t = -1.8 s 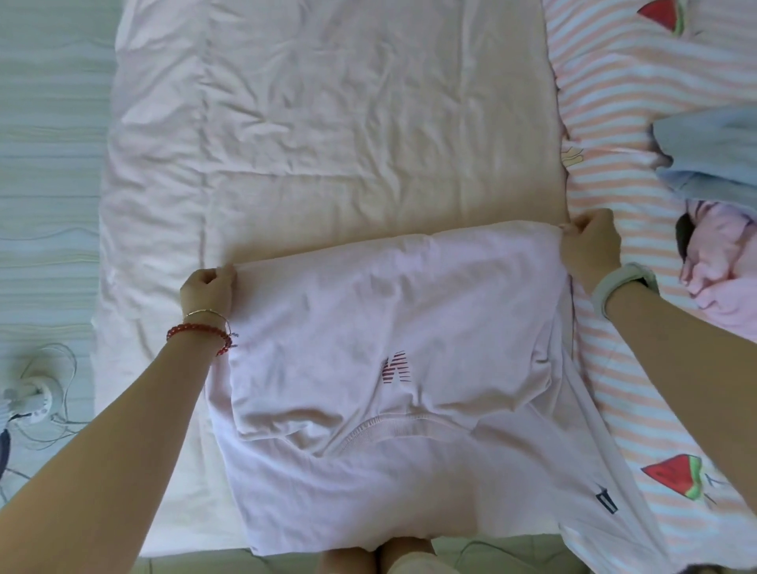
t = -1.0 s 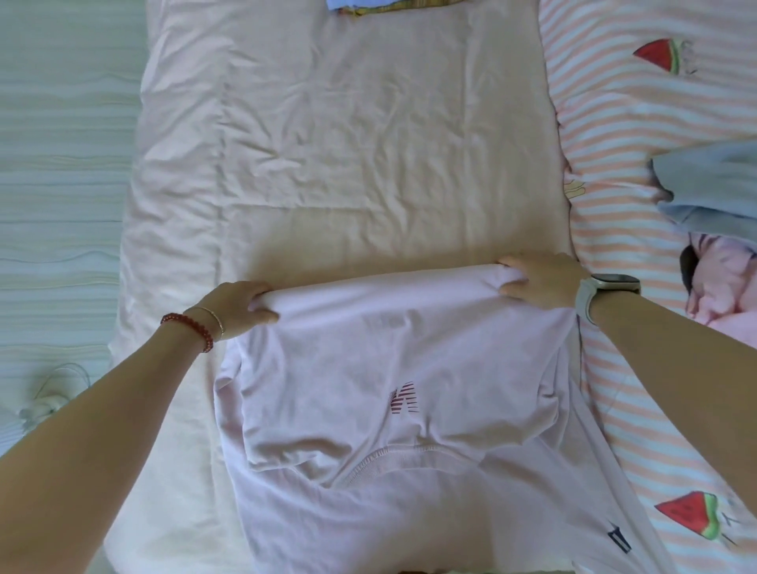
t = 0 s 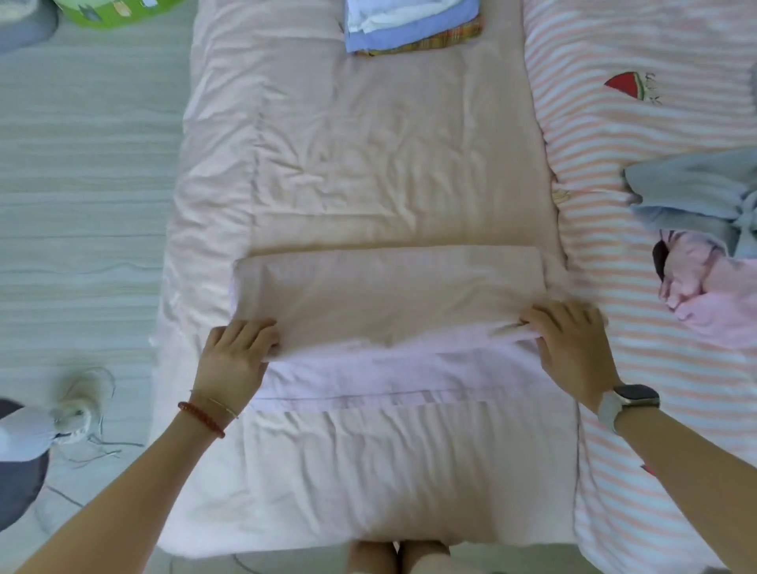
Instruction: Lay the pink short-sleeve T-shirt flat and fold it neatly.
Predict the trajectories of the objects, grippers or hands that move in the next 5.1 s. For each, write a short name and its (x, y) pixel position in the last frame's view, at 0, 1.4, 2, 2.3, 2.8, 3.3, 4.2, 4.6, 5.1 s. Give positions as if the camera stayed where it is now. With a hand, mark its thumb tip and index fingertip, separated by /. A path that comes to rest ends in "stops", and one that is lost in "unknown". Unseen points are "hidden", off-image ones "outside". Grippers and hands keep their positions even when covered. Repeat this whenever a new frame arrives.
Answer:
pink short-sleeve T-shirt: (400, 325) (389, 344) (379, 343) (382, 338) (413, 315) (441, 353) (464, 354) (483, 348) (433, 314)
left hand: (266, 340)/(270, 340) (299, 296)/(284, 267) (460, 378)/(457, 350) (459, 378)/(453, 349) (520, 323)/(531, 323) (536, 309)/(521, 312) (527, 275)/(527, 285) (562, 257)/(559, 262) (517, 307)/(525, 280)
right hand: (553, 330)/(532, 316) (478, 286)/(479, 263) (522, 319)/(544, 308) (555, 344)/(564, 335) (574, 373)/(574, 382) (576, 386)/(582, 376) (610, 381)/(595, 379) (606, 374)/(595, 373) (553, 356)/(555, 330)

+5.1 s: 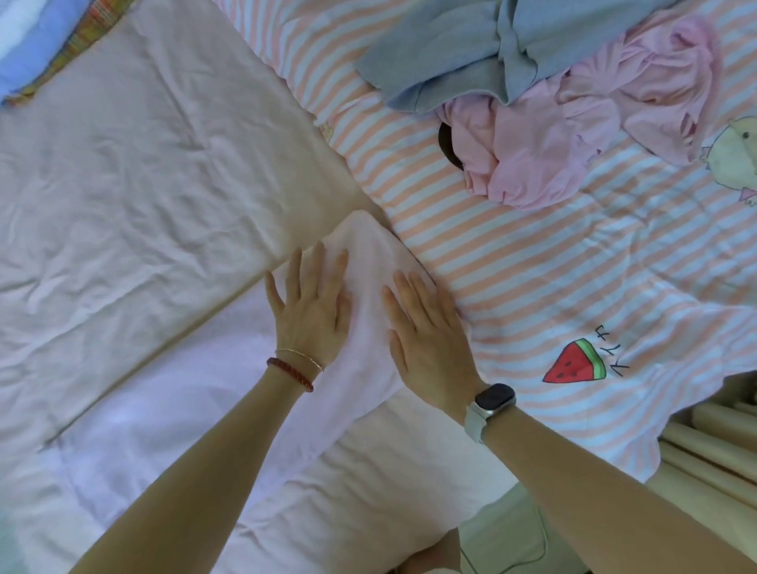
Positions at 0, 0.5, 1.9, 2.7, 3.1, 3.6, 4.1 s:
pink short-sleeve T-shirt: (242, 367) (246, 395) (158, 468) (151, 482) (167, 463) (178, 449) (182, 451)
left hand: (342, 289)/(339, 253) (342, 349)/(326, 316) (117, 491)/(141, 490) (62, 457)/(74, 467) (49, 466)/(53, 460) (148, 455)/(104, 436) (113, 478)/(109, 478)
right hand: (399, 324)/(395, 289) (399, 295)/(412, 263) (186, 493)/(173, 476) (162, 417)/(149, 378) (172, 403)/(160, 366) (207, 412)/(198, 375) (214, 395)/(227, 379)

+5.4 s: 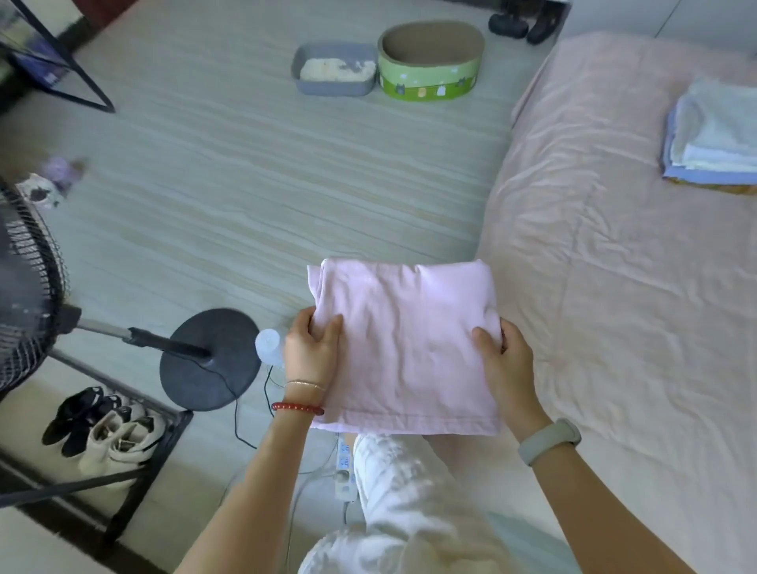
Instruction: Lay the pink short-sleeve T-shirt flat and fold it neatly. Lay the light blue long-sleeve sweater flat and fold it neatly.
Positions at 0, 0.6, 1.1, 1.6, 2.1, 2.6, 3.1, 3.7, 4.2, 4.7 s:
pink short-sleeve T-shirt: (406, 347) (489, 179) (580, 109) (673, 91) (707, 154) (690, 163) (723, 145) stops
left hand: (334, 315)/(324, 310) (457, 81)/(450, 84) outside outside outside outside outside outside (732, 297)/outside (725, 298)/(756, 293)
right hand: (476, 328)/(477, 324) (573, 123)/(570, 124) (658, 48)/(659, 45) (737, 36)/(726, 49) outside outside outside outside outside outside

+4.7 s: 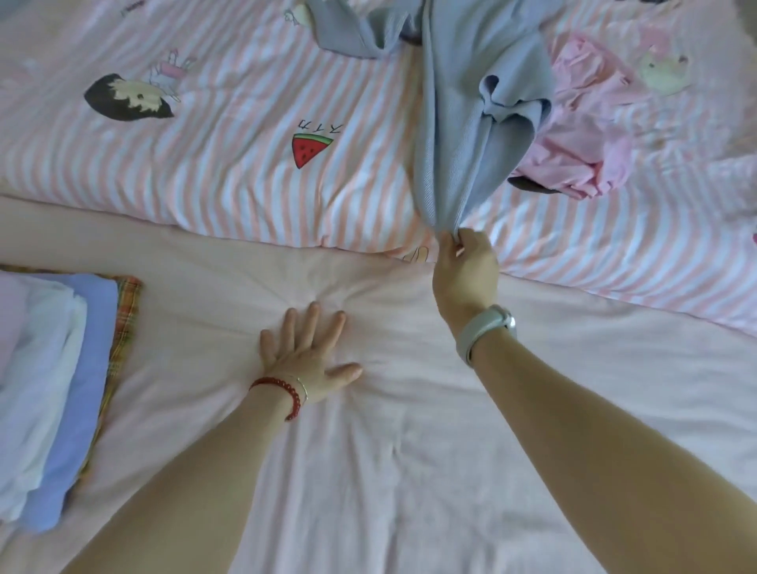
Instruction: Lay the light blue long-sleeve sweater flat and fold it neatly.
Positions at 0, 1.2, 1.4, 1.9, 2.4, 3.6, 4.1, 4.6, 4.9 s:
light blue long-sleeve sweater: (479, 101) outside outside outside outside hidden hidden hidden hidden
left hand: (358, 364)/(339, 311) outside outside outside/(337, 537) outside unknown
right hand: (451, 233)/(449, 255) outside outside outside outside unknown

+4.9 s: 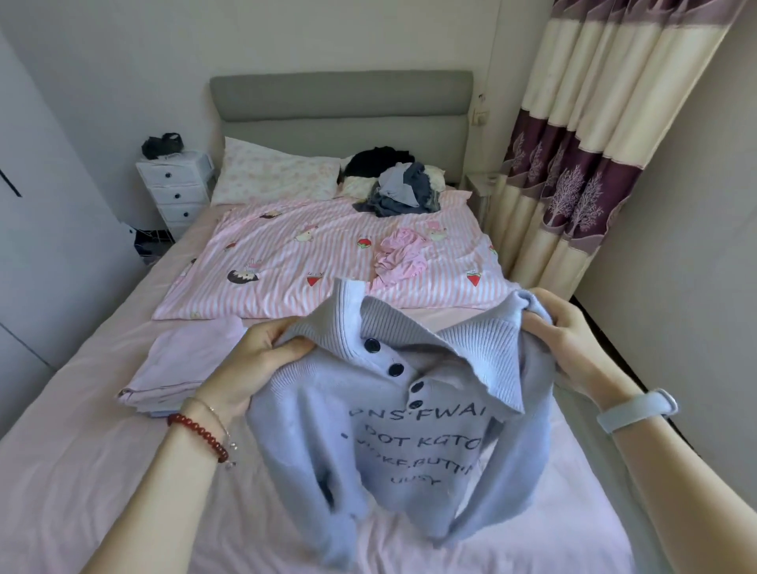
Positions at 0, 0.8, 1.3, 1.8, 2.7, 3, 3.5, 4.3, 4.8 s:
light blue long-sleeve sweater: (408, 426) (368, 386) (371, 399) (384, 380) (389, 398) (388, 405) (389, 400) (375, 389) (377, 389)
left hand: (314, 343)/(324, 334) (332, 370)/(327, 359) (389, 419)/(386, 404) (435, 380)/(432, 366) (423, 488)/(420, 451) (403, 514)/(405, 480) (332, 495)/(331, 499) (240, 463)/(235, 464) (291, 418)/(298, 403)
right hand: (509, 314)/(501, 312) (411, 371)/(422, 364) (461, 420)/(465, 420) (513, 355)/(515, 347) (469, 439)/(477, 440) (498, 466)/(495, 461) (391, 480)/(382, 458) (323, 445)/(317, 445) (324, 453)/(331, 449)

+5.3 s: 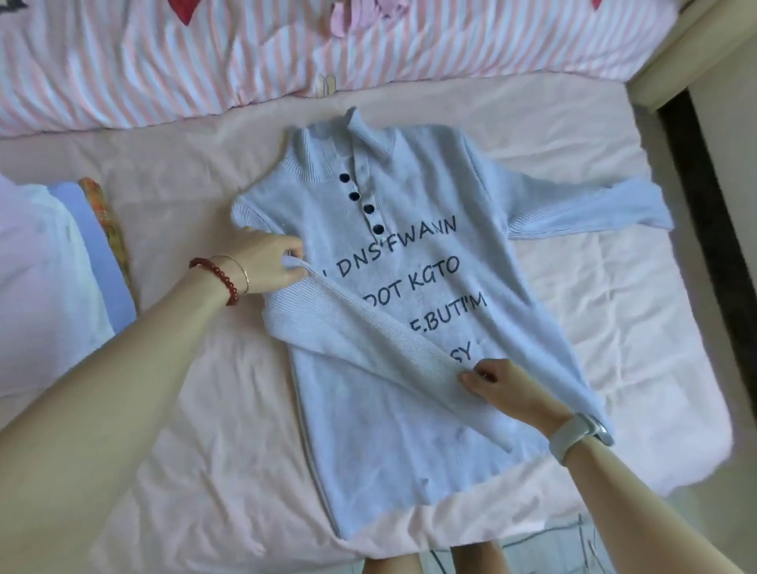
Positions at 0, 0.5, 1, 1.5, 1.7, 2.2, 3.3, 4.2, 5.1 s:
light blue long-sleeve sweater: (408, 314) (406, 320) (419, 302) (457, 283) (484, 287) (424, 321) (413, 323) (404, 301) (406, 307)
left hand: (309, 267)/(293, 268) (380, 292)/(376, 249) (524, 243)/(526, 205) (549, 194)/(536, 174) (507, 202)/(515, 193) (464, 318)/(456, 326) (374, 368)/(385, 373) (359, 391)/(343, 408) (282, 225)/(219, 208)
right hand: (460, 371)/(486, 391) (542, 366)/(542, 364) (637, 252)/(638, 229) (645, 193)/(645, 195) (624, 269)/(623, 252) (526, 376)/(514, 362) (476, 296)/(483, 298) (436, 196)/(433, 169) (428, 161)/(429, 111)

